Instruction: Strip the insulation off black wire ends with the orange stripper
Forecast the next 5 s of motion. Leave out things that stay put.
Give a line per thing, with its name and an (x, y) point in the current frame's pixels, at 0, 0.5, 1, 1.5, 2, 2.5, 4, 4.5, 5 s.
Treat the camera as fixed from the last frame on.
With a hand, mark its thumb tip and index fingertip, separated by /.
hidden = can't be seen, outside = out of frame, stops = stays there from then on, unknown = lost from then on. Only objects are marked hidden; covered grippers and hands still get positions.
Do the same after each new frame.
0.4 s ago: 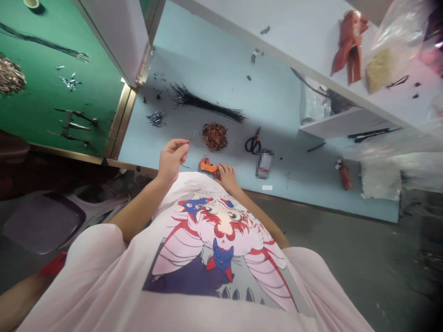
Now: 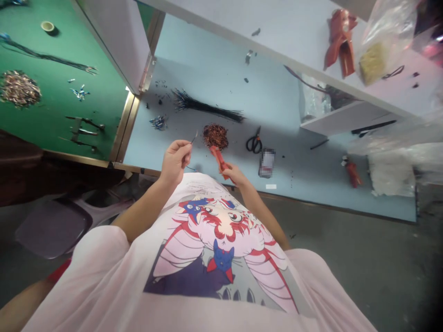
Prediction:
orange wire stripper: (219, 160) (228, 164) (230, 163) (229, 162) (228, 159) (225, 145) (237, 164) (246, 175) (239, 164)
short black wire: (192, 143) (208, 155) (218, 164) (218, 164) (217, 160) (216, 147) (186, 158) (206, 145) (197, 155)
left hand: (193, 147)/(188, 146) (210, 157)/(207, 156) (222, 164)/(219, 163) (223, 165)/(220, 164) (223, 161)/(220, 161) (216, 147)/(216, 147) (189, 159)/(189, 160) (209, 148)/(208, 147) (200, 147)/(201, 148)
right hand: (222, 172)/(219, 169) (234, 173)/(221, 179) (236, 169)/(221, 178) (234, 165)/(224, 181) (232, 161)/(228, 178) (226, 151)/(223, 157) (230, 173)/(232, 174) (239, 178)/(240, 179) (232, 168)/(232, 171)

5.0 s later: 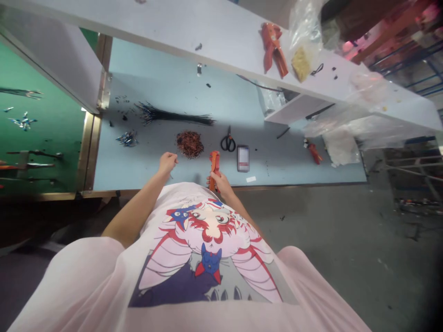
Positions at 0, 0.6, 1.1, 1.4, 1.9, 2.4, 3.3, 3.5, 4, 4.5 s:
orange wire stripper: (215, 167) (199, 164) (202, 170) (201, 171) (202, 172) (201, 172) (202, 175) (208, 171) (193, 178) (193, 184)
short black wire: (173, 166) (172, 162) (172, 165) (171, 166) (175, 168) (174, 168) (173, 173) (171, 171) (170, 174) (186, 178)
left hand: (175, 157)/(176, 158) (172, 164)/(172, 163) (173, 166)/(174, 166) (173, 166)/(174, 166) (177, 168)/(179, 169) (175, 169)/(175, 171) (174, 173)/(177, 175) (172, 173)/(173, 175) (173, 176)/(174, 176) (185, 180)/(188, 179)
right hand: (209, 172)/(211, 174) (203, 179)/(194, 176) (207, 189)/(195, 185) (207, 191)/(195, 188) (206, 191)/(197, 190) (202, 190)/(199, 192) (210, 198)/(199, 196) (212, 190)/(198, 186) (196, 182)/(198, 173) (196, 178)/(191, 177)

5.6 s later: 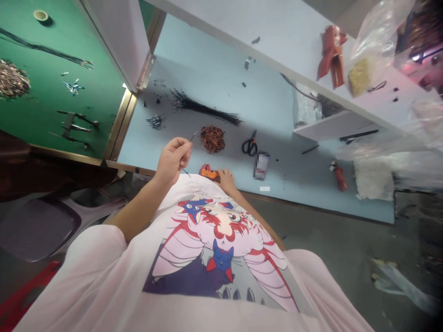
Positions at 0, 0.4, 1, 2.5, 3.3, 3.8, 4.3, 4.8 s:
orange wire stripper: (210, 173) (223, 161) (235, 169) (235, 172) (228, 167) (230, 168) stops
short black wire: (188, 144) (196, 147) (210, 160) (207, 165) (201, 157) (199, 155) (201, 154) (195, 153)
left hand: (193, 145)/(188, 147) (197, 149)/(195, 148) (210, 161)/(211, 161) (208, 166)/(212, 168) (200, 159)/(206, 158) (204, 155)/(200, 160) (203, 156)/(202, 159) (200, 154)/(204, 151)
right hand: (213, 181)/(215, 172) (223, 170)/(217, 166) (243, 181)/(220, 179) (239, 191)/(223, 188) (227, 189)/(224, 190) (233, 190)/(226, 191) (229, 189)/(227, 191) (237, 190)/(225, 187)

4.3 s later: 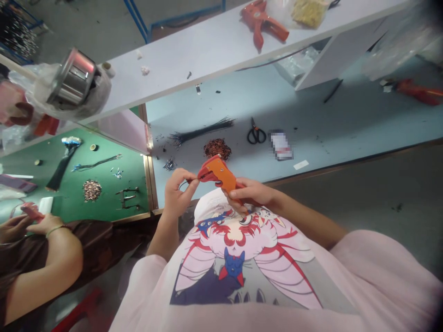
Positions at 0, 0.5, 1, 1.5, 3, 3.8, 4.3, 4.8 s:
orange wire stripper: (223, 177) (223, 176) (222, 181) (216, 176) (223, 178) (237, 175) (228, 162) (231, 172)
short black wire: (194, 180) (190, 181) (191, 174) (205, 174) (186, 165) (193, 172) (197, 170) (220, 176)
left hand: (196, 180)/(197, 182) (195, 178)/(196, 175) (190, 178)/(185, 172) (202, 183)/(204, 178) (189, 175)/(186, 176) (194, 175)/(193, 177) (199, 172)/(197, 171) (219, 179)/(219, 177)
right hand: (229, 195)/(232, 197) (235, 194)/(228, 195) (229, 183)/(228, 176) (213, 175)/(212, 171) (233, 184)/(231, 172) (239, 179)/(236, 178) (231, 172)/(224, 172) (239, 188)/(228, 189)

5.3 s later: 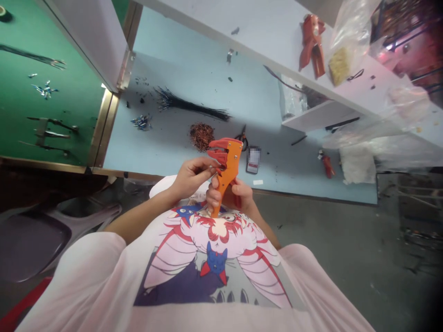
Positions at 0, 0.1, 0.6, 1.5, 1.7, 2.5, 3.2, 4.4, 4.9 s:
orange wire stripper: (228, 165) (228, 164) (224, 159) (216, 143) (213, 144) (224, 160) (224, 166) stops
short black wire: (215, 168) (214, 167) (211, 163) (208, 143) (206, 146) (195, 152) (191, 161) (203, 156) (203, 157)
left hand: (218, 171)/(218, 168) (217, 170)/(217, 168) (215, 165)/(215, 164) (209, 146)/(209, 146) (205, 148)/(207, 147) (199, 156)/(194, 155) (190, 164)/(191, 162) (199, 161)/(204, 158) (199, 161)/(203, 159)
right hand: (234, 187)/(219, 185) (232, 187)/(218, 185) (225, 177)/(217, 181) (211, 144)/(214, 152) (210, 144)/(210, 148) (215, 175)/(215, 167) (219, 187)/(215, 175) (226, 191)/(213, 182) (225, 191)/(215, 185)

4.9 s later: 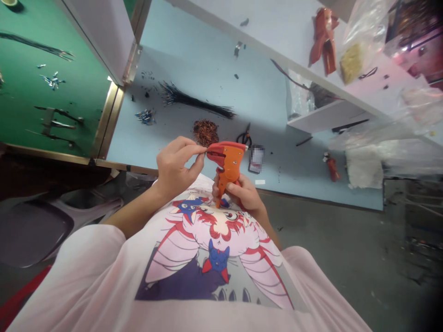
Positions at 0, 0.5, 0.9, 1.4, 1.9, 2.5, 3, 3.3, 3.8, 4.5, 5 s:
orange wire stripper: (229, 164) (231, 162) (231, 163) (228, 161) (229, 162) (227, 160) (231, 155) (232, 158) (231, 161) (230, 161) (227, 160)
short black wire: (206, 150) (205, 151) (205, 152) (202, 153) (194, 154) (202, 155) (188, 144) (201, 144) (202, 148) (203, 151) (193, 154)
left hand: (202, 155)/(206, 153) (203, 154)/(206, 153) (203, 152)/(203, 156) (200, 153)/(198, 156) (203, 154)/(201, 155) (201, 154)/(197, 153) (198, 143)/(198, 145) (200, 144)/(198, 148) (202, 148)/(200, 152) (203, 152)/(201, 155) (201, 152)/(200, 155)
right hand: (227, 185)/(217, 180) (226, 183)/(222, 185) (230, 188)/(220, 185) (225, 184)/(222, 186) (227, 185)/(221, 186) (224, 182)/(220, 184) (226, 183)/(217, 164) (229, 189)/(216, 168) (229, 186)/(218, 176) (228, 184)/(219, 183) (225, 182)/(221, 184)

